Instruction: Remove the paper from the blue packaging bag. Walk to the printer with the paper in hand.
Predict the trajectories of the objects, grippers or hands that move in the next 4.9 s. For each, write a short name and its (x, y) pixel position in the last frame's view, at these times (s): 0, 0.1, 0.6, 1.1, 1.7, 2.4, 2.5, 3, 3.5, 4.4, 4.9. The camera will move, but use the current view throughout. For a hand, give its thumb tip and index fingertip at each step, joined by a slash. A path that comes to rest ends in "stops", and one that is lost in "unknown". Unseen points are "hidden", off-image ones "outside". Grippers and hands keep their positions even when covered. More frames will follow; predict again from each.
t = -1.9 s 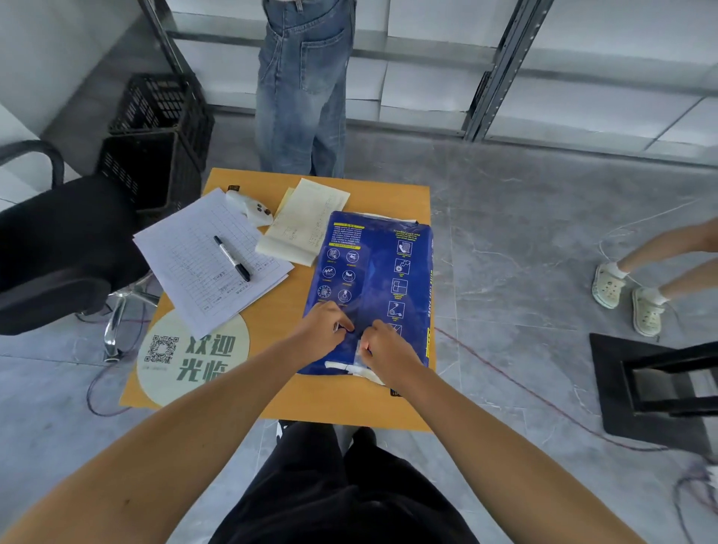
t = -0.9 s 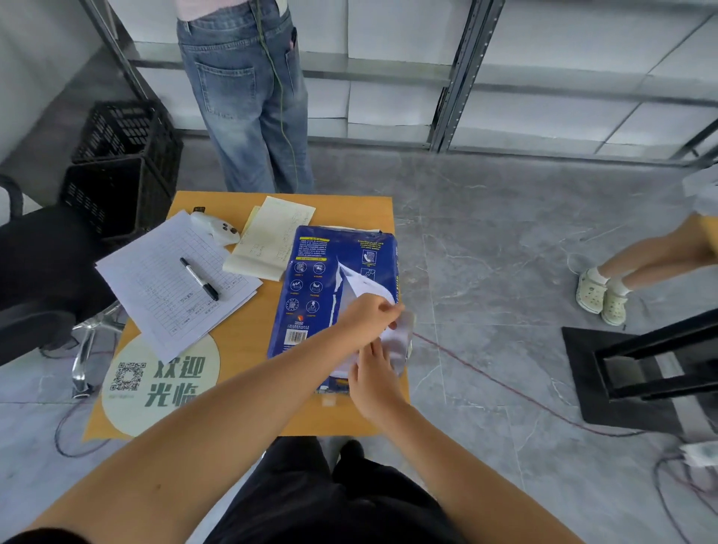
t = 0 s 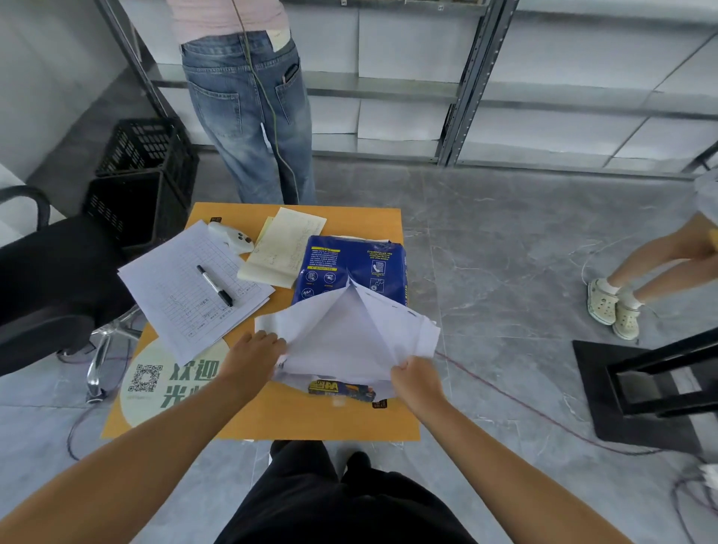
stack of white paper: (342, 342) (342, 342) (342, 342) (342, 342) (343, 340) (337, 363) (337, 366) (339, 388) (318, 415) outside hidden
left hand: (268, 361)/(277, 350) (272, 364)/(275, 362) (285, 367)/(285, 382) (283, 366)/(281, 377) (273, 366)/(281, 380) (288, 381)/(293, 373) (299, 374)/(300, 373) (313, 407)/(314, 401) (295, 403)/(297, 404) outside unknown
right hand: (401, 372)/(404, 379) (408, 375)/(412, 380) (411, 383)/(403, 376) (404, 361)/(409, 364) (388, 373)/(391, 367) (378, 398)/(373, 391) (380, 395)/(373, 391) (381, 392)/(377, 399) (358, 409)/(373, 393) outside unknown

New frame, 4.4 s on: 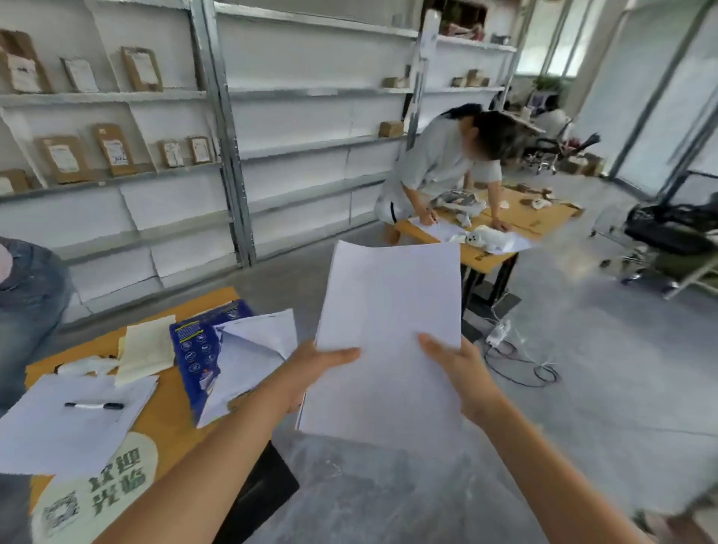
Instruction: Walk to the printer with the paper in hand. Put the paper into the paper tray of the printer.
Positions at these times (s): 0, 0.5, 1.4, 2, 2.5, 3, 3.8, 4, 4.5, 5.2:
stack of white paper: (385, 342) outside hidden hidden hidden hidden hidden hidden hidden hidden
left hand: (362, 353)/(359, 348) (696, 458)/(697, 453) unknown
right hand: (420, 338)/(416, 334) outside unknown

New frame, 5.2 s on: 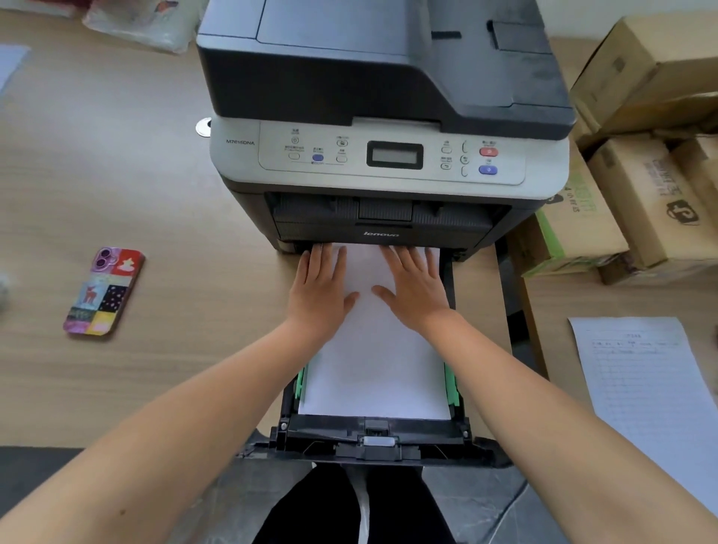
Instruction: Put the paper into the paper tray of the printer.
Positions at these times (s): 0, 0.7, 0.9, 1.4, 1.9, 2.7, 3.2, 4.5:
left hand: (355, 288)/(337, 244) (356, 290)/(340, 255) (352, 287)/(338, 257) (352, 290)/(331, 252) (299, 291)/(304, 273) (315, 410)/(321, 329) (311, 408)/(337, 326) (289, 382)/(304, 360)
right hand: (375, 279)/(388, 237) (363, 275)/(367, 238) (363, 279)/(371, 243) (385, 289)/(414, 257) (333, 305)/(315, 286) (361, 338)/(357, 303) (420, 404)/(405, 342) (451, 379)/(454, 357)

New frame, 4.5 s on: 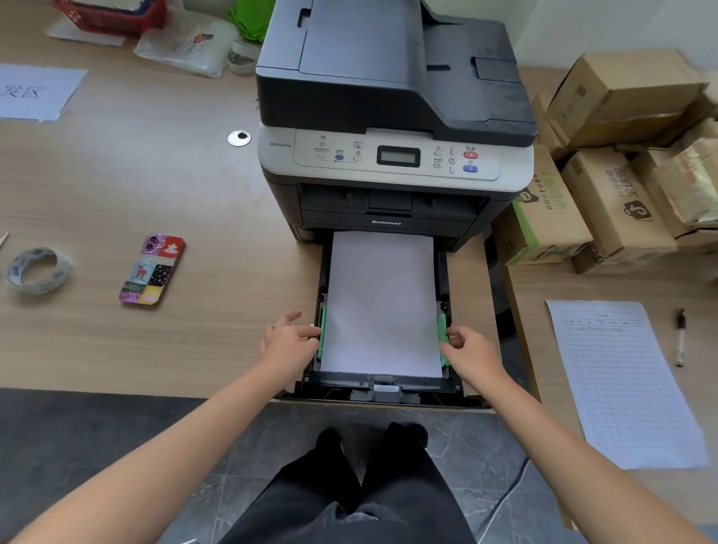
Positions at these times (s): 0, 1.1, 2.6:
black printer paper tray: (383, 325) (381, 312) (386, 242)
left hand: (310, 342)/(322, 327) (330, 392)/(324, 354) (354, 260)/(346, 253)
right hand: (444, 343)/(447, 328) (417, 422)/(415, 422) (449, 261)/(436, 255)

